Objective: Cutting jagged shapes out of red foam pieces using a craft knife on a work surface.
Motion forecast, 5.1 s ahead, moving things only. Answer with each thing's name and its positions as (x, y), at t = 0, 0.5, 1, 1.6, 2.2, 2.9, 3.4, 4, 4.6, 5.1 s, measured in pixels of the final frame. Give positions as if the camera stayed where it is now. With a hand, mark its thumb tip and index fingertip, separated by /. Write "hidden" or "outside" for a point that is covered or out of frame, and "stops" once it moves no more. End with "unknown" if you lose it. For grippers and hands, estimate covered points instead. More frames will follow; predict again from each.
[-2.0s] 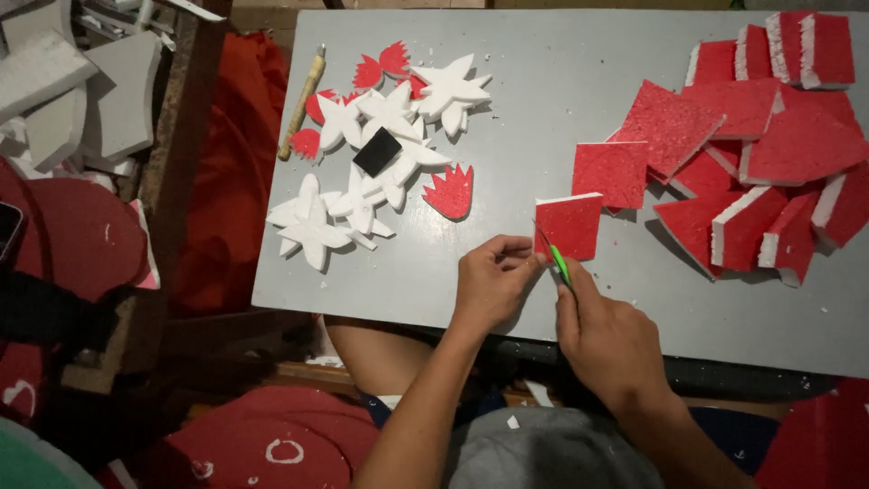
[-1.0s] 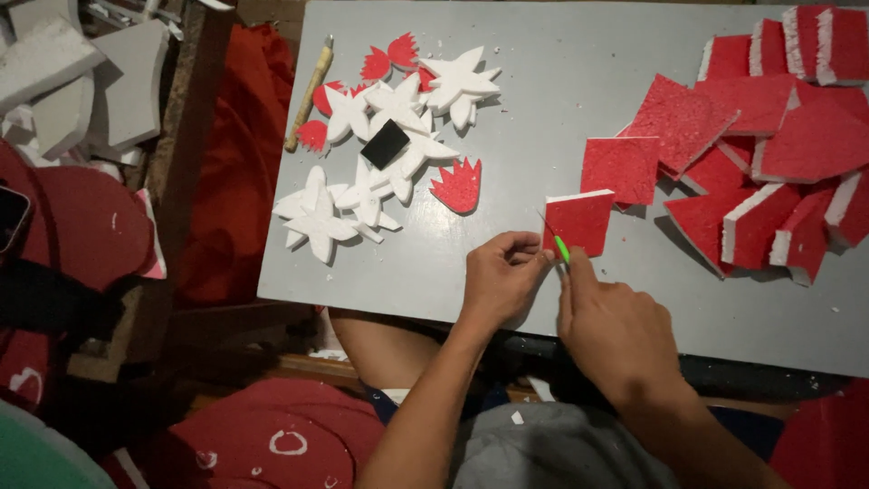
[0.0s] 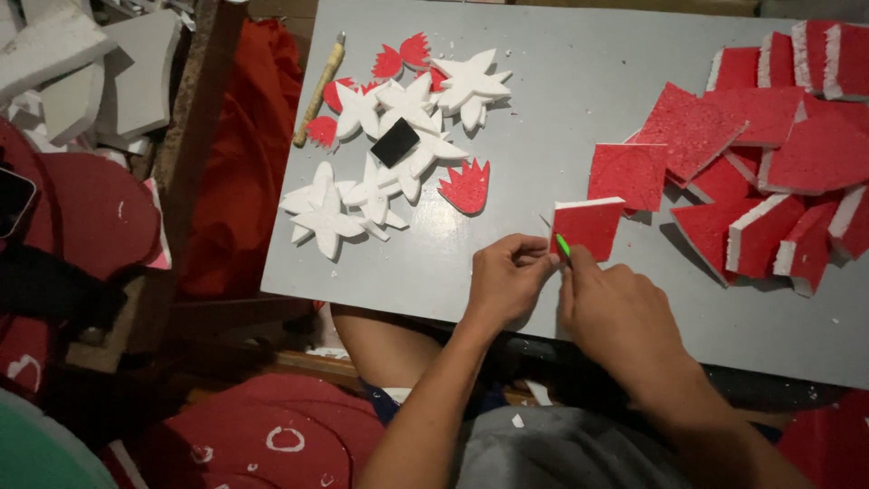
green-handled craft knife: (563, 246) (569, 258) (573, 264) (576, 267) (575, 269) (575, 270) (580, 273) (616, 299) (626, 262) (623, 253)
red foam square with white edges: (588, 230) (586, 230) (586, 231) (585, 229) (583, 230) (581, 228) (577, 226) (581, 246) (577, 246) (564, 224)
left hand: (558, 258)/(545, 246) (558, 258)/(552, 250) (560, 256)/(552, 254) (559, 254)/(546, 247) (560, 256)/(550, 251) (554, 255)/(551, 249) (556, 255)/(545, 247) (553, 399)/(564, 363) (568, 270)/(542, 247) (551, 233)/(550, 223)
right hand: (566, 274)/(576, 276) (573, 289)/(582, 272) (580, 300)/(590, 286) (584, 302)/(591, 300) (591, 307)/(593, 287) (596, 309)/(586, 268) (601, 299)/(593, 286) (633, 325)/(619, 295) (618, 273)/(618, 248) (627, 268)/(599, 270)

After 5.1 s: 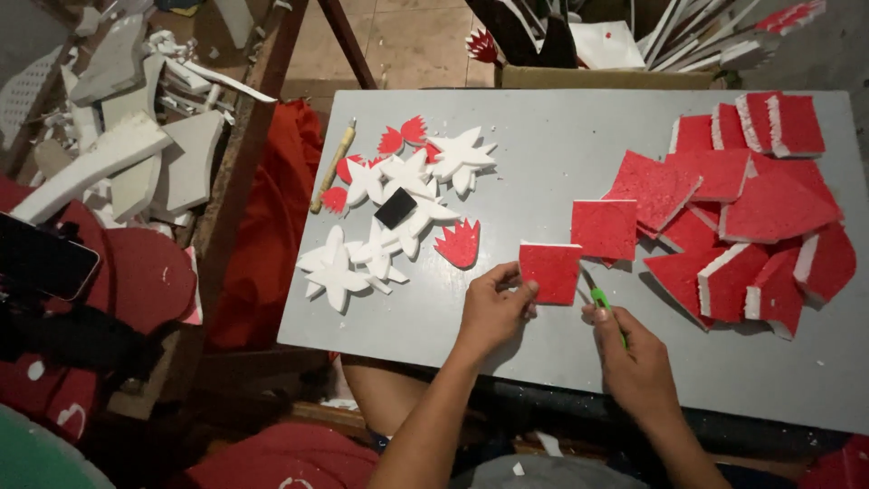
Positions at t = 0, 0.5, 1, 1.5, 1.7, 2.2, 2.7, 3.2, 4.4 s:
green-handled craft knife: (600, 299) (576, 296) (604, 313) (574, 294) (558, 291) (554, 289) (552, 291) (547, 282) (547, 280)
right hand: (603, 313)/(581, 315) (577, 319)/(572, 294) (609, 337)/(605, 315) (576, 322)/(582, 291) (563, 325)/(562, 284) (560, 323)/(558, 287) (566, 332)/(561, 286) (577, 319)/(557, 279) (571, 312)/(567, 295)

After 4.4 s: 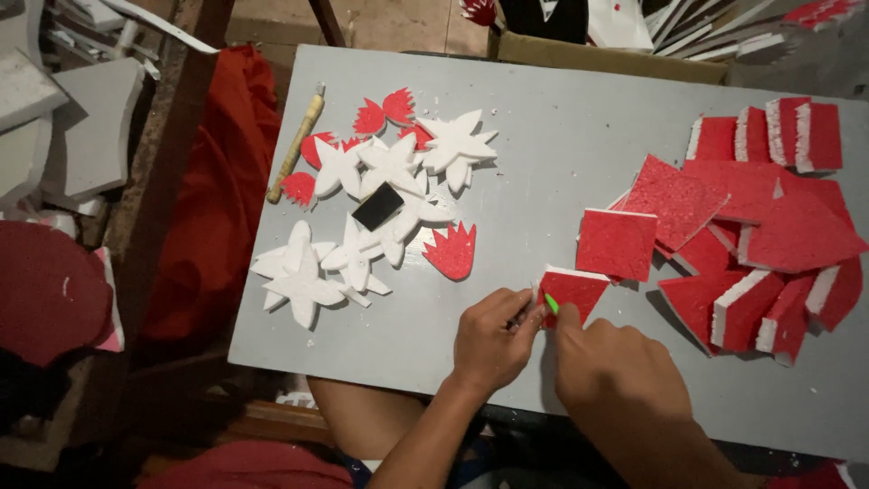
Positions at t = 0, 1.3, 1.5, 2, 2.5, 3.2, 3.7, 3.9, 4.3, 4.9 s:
green-handled craft knife: (553, 304) (562, 316) (561, 316) (550, 294) (552, 287) (546, 284) (550, 291) (552, 288) (560, 295) (548, 289)
red foam square with white edges: (572, 296) (563, 287) (562, 288) (565, 284) stops
left hand: (538, 308)/(537, 306) (542, 306)/(541, 287) (542, 305)/(544, 296) (536, 306)/(536, 289) (542, 299)/(534, 314) (537, 303)/(531, 310) (539, 304)/(531, 312) (541, 303)/(542, 300) (544, 299)/(545, 295) (537, 299)/(535, 306)
right hand: (580, 344)/(575, 323) (566, 355)/(578, 341) (567, 349)/(579, 353) (549, 327)/(560, 315) (559, 322)/(564, 318) (556, 318)/(567, 312) (560, 326)/(569, 315) (562, 323)/(563, 298) (568, 334)/(570, 306) (552, 318)/(568, 316)

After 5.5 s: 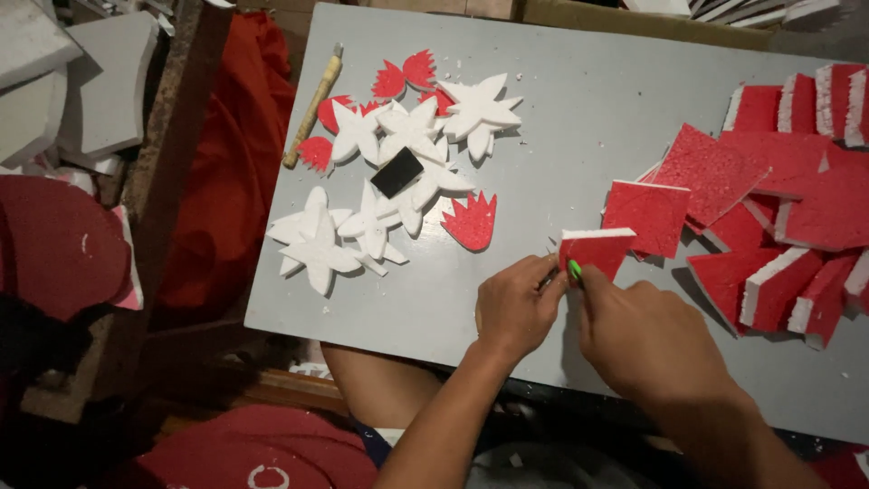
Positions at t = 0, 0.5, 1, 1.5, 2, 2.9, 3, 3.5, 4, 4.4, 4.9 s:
green-handled craft knife: (574, 269) (625, 313) (559, 213) (647, 334) (617, 282) (590, 273) (586, 271) (585, 260) (589, 268) (588, 264) (579, 259)
left hand: (563, 273)/(561, 277) (573, 272)/(567, 263) (567, 269)/(563, 268) (558, 267)/(552, 248) (561, 265)/(560, 263) (562, 268)/(559, 262) (562, 269)/(554, 259) (571, 271)/(560, 262) (566, 271)/(555, 274) stops
right hand: (591, 299)/(594, 290) (644, 335)/(636, 325) (575, 263)/(556, 223) (628, 373)/(617, 332) (626, 307)/(617, 273) (593, 317)/(600, 267) (586, 313)/(596, 271) (589, 299)/(594, 268) (595, 307)/(603, 276) (602, 300)/(611, 294) (592, 289)/(603, 285)

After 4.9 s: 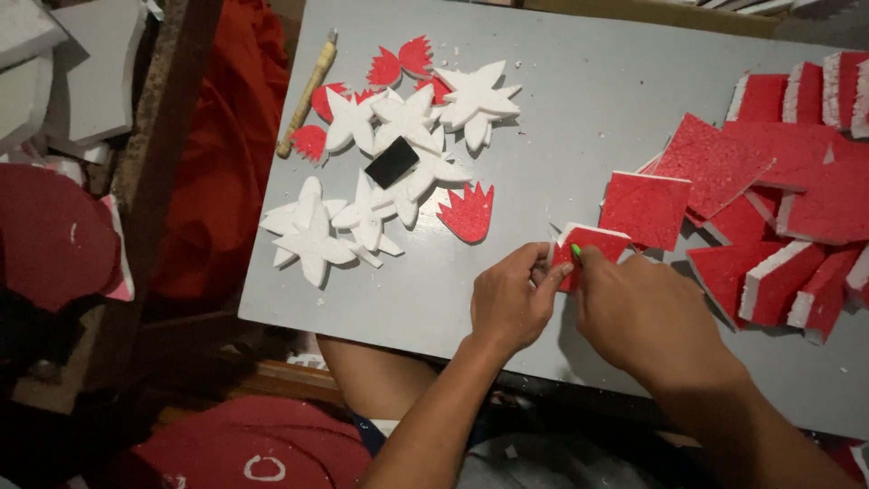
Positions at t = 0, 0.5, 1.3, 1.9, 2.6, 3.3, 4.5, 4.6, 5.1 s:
green-handled craft knife: (576, 251) (580, 256) (632, 266) (604, 268) (599, 275) (588, 267) (590, 261) (595, 267) (580, 260)
right hand: (589, 281)/(600, 278) (603, 299)/(606, 286) (634, 273)/(629, 329) (608, 290)/(581, 299) (601, 294)/(609, 300) (589, 282)/(602, 303) (594, 288)/(612, 305) (603, 295)/(626, 312) (584, 279)/(600, 302)

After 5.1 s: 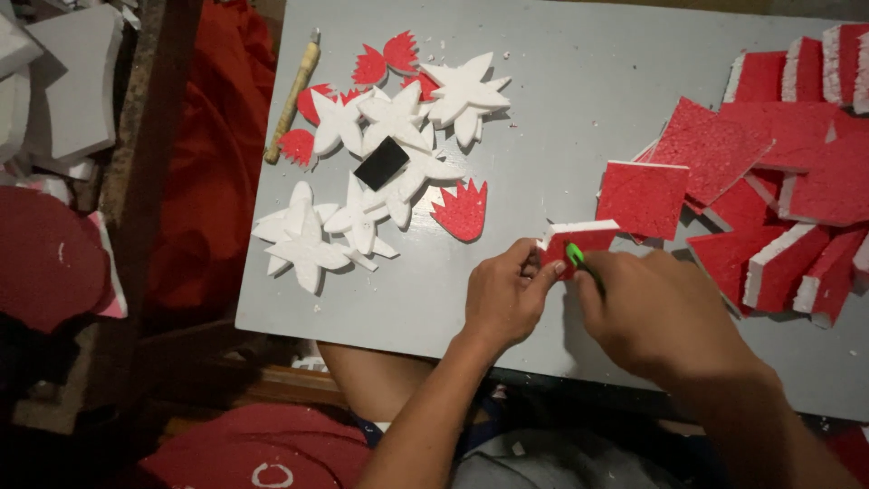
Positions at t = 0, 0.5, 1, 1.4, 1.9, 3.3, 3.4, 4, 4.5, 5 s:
green-handled craft knife: (576, 255) (568, 254) (572, 262) (580, 273) (566, 232) (590, 257) (588, 259) (588, 263) (578, 250) (582, 250)
red foam square with white edges: (577, 247) (576, 241) (576, 241) (578, 245) (562, 257) (571, 247) stops
left hand: (558, 264)/(542, 272) (557, 264)/(538, 276) (557, 263)/(541, 274) (560, 263)/(540, 275) (560, 270)/(550, 275) (554, 251)/(543, 261) (555, 250)/(547, 256) (560, 255)/(547, 256) (560, 257)/(553, 254) (561, 258)/(552, 249)
right hand: (580, 275)/(598, 298) (571, 272)/(583, 288) (582, 281)/(586, 309) (589, 293)/(588, 303) (568, 256)/(566, 222) (592, 297)/(596, 246) (591, 300)/(593, 249) (589, 305)/(596, 254) (578, 291)/(586, 246) (588, 293)/(595, 260)

